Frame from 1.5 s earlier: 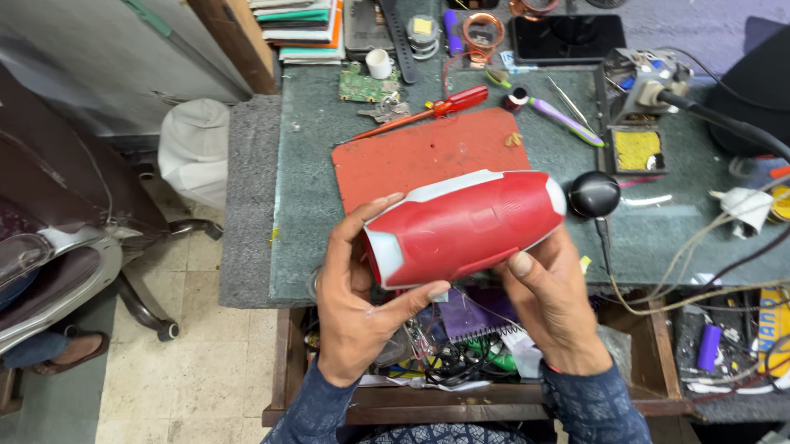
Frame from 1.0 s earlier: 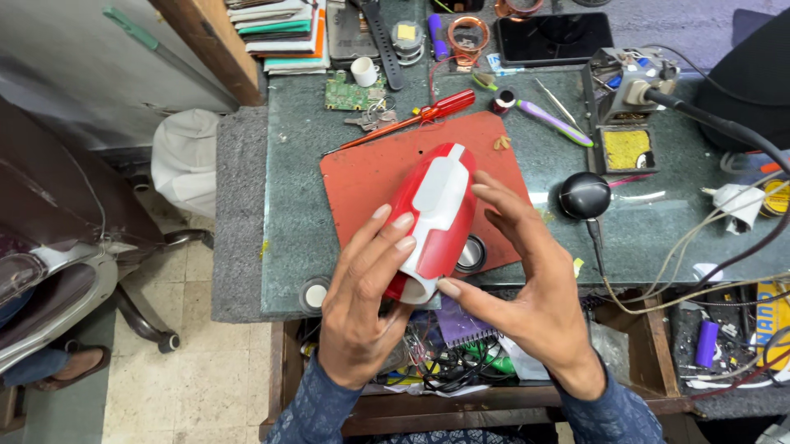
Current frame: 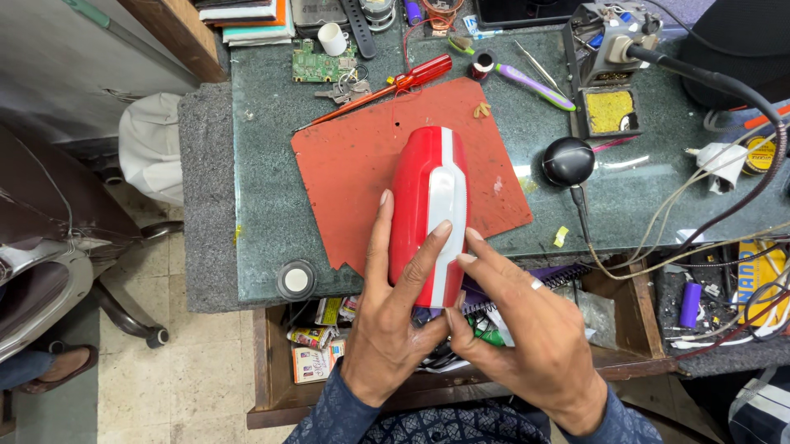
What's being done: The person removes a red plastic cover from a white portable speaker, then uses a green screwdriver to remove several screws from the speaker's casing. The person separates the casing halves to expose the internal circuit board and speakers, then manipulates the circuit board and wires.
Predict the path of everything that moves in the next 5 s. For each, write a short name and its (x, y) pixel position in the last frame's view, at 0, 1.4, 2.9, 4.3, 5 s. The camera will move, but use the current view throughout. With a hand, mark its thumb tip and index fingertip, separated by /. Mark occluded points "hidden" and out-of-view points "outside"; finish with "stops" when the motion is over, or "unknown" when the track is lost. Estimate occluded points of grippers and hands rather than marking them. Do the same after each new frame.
red and white portable speaker: (428, 217) (429, 219) (425, 222) (397, 225) (390, 177)
red plastic speaker cover: (463, 216) (466, 217) (460, 218) (402, 216) (428, 170)
left hand: (459, 306)/(445, 224) (471, 308)/(441, 232) (444, 315)/(427, 233) (314, 214)/(347, 187) (407, 211)/(371, 139)
right hand: (452, 306)/(471, 253) (460, 313)/(507, 273) (471, 245)/(488, 176) (438, 272)/(436, 172) (446, 270)/(447, 181)

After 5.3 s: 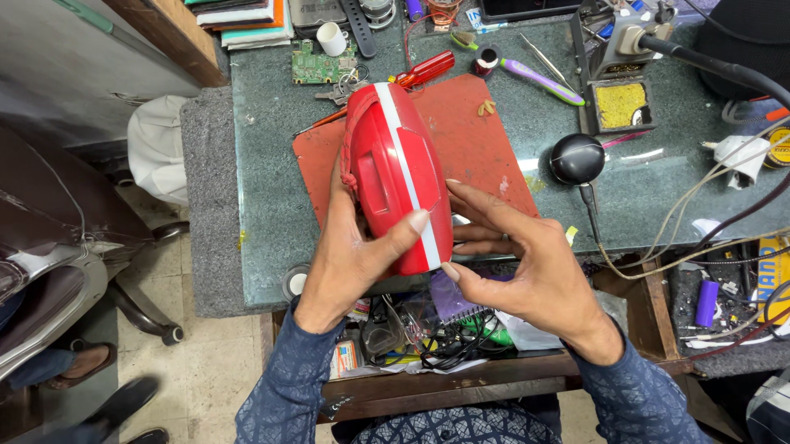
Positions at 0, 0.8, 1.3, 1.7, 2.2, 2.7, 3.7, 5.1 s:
red and white portable speaker: (395, 180) (394, 181) (395, 182) (394, 181) (368, 192) (375, 182) (356, 177) (377, 158)
red plastic speaker cover: (433, 170) (430, 169) (430, 171) (433, 173) (403, 183) (413, 173) (380, 161) (408, 145)
metal tweezers: (543, 58) (543, 58) (543, 58) (543, 58) (543, 58) (516, 135) (467, 273) (465, 223)
left hand: (424, 220)/(369, 134) (428, 240)/(366, 148) (430, 243)/(360, 144) (432, 246)/(355, 152) (391, 246)/(360, 179) (407, 234)/(306, 158) (378, 237)/(323, 183) (438, 218)/(385, 136)
right hand: (454, 276)/(453, 183) (449, 269)/(456, 237) (451, 272)/(463, 255) (446, 290)/(473, 273) (492, 200)/(499, 185) (551, 57)/(553, 40) (468, 275)/(474, 269) (475, 238)/(481, 223)

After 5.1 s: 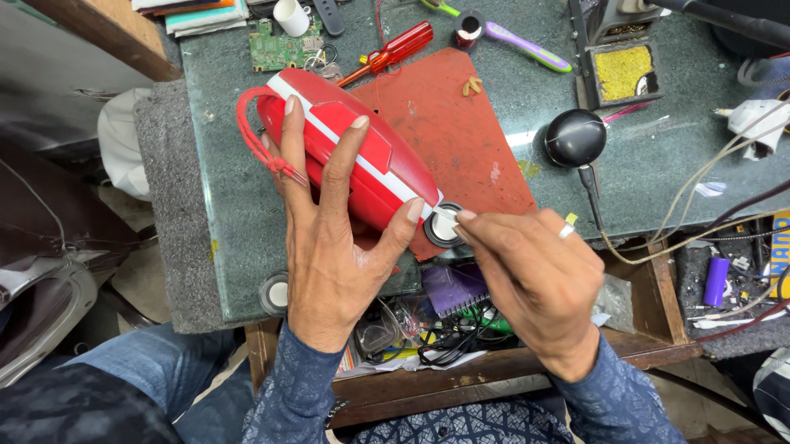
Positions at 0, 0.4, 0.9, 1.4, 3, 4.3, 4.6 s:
red and white portable speaker: (352, 150) (355, 148) (352, 148) (344, 160) (304, 197) (414, 190) (415, 191)
red plastic speaker cover: (385, 133) (390, 132) (389, 133) (397, 98) outside outside outside
metal tweezers: (454, 216) (451, 207) (449, 209) (488, 180) (557, 2) (527, 116) (527, 116)
left hand: (425, 211)/(358, 125) (434, 200)/(361, 120) (429, 208)/(359, 132) (403, 226)/(330, 145) (353, 243)/(238, 189) (388, 259)/(349, 168) (387, 258)/(347, 167)
right hand: (466, 231)/(470, 216) (472, 228)/(462, 204) (458, 224)/(459, 210) (496, 192)/(494, 179) (510, 51)/(530, 38) unknown

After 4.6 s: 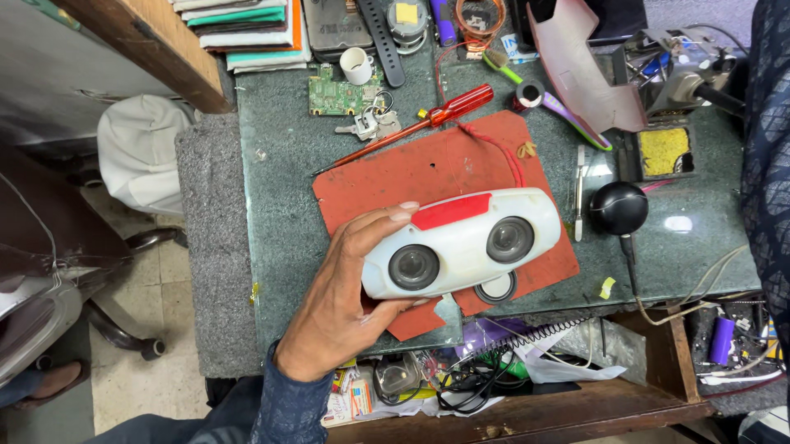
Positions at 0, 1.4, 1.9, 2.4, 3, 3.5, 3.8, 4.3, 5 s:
red and white portable speaker: (460, 243) (462, 239) (418, 238) (412, 241) (423, 239) (419, 240) (415, 241) (423, 235) (426, 229)
green screwdriver: hidden hidden (651, 199) (565, 232) (553, 236) (543, 213) (544, 206) (546, 195) (548, 179)
left hand: (421, 303)/(400, 218) (415, 291)/(395, 203) (385, 291)/(366, 215) (380, 293)/(361, 223) (393, 299)/(371, 222) (391, 297)/(365, 221) (386, 296)/(361, 222) (393, 291)/(368, 216) (398, 289)/(370, 208)

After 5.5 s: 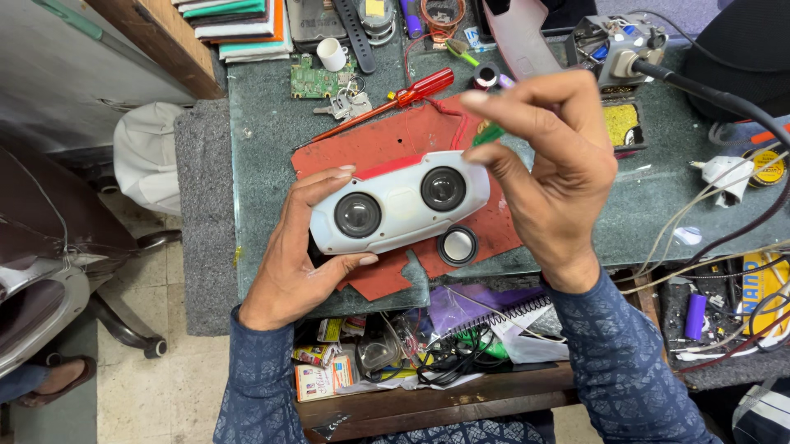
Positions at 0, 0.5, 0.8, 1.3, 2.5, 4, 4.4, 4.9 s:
red and white portable speaker: (399, 202) (398, 203) (397, 204) (396, 206) (396, 211) (372, 191) (384, 195) (394, 168)
green screwdriver: (488, 134) (485, 145) (489, 144) (495, 150) (495, 173) hidden (503, 191) (496, 178)
left hand: (376, 263)/(345, 178) (374, 263)/(344, 180) (374, 264)/(343, 180) (373, 266)/(343, 183) (372, 269)/(346, 192) (328, 227)/(351, 209) (326, 227)/(347, 217) (336, 213)/(394, 182)
right hand: (466, 139)/(478, 96) (469, 143)/(476, 108) (472, 152)/(480, 112) (495, 161)/(487, 120) (504, 187)/(501, 154) (477, 177)/(465, 159) (455, 213)/(467, 133) (488, 181)/(472, 117)

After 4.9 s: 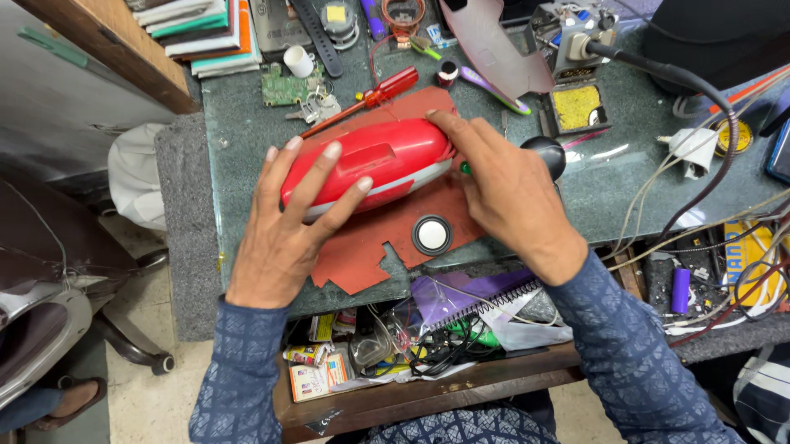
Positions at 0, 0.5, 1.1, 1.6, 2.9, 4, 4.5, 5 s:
red and white portable speaker: (368, 166) (371, 165) (367, 152) (361, 150) (366, 147) (347, 150) (334, 145) (338, 145)
green screwdriver: (467, 168) (531, 146) (524, 128) (494, 133) (498, 133) (484, 134) (450, 142) (434, 139)
left hand: (318, 215)/(367, 179) (369, 215)/(342, 136) (430, 163)/(396, 84) (423, 163)/(400, 87) (420, 172)/(412, 84) (370, 105)/(369, 76) (353, 92)/(361, 88) (355, 94)/(363, 82)
right hand: (460, 172)/(437, 111) (520, 153)/(513, 140) (487, 130)/(540, 97) (464, 134)/(505, 124) (479, 143)/(518, 90) (472, 139)/(492, 125) (448, 146)/(452, 136) (434, 146)/(445, 140)

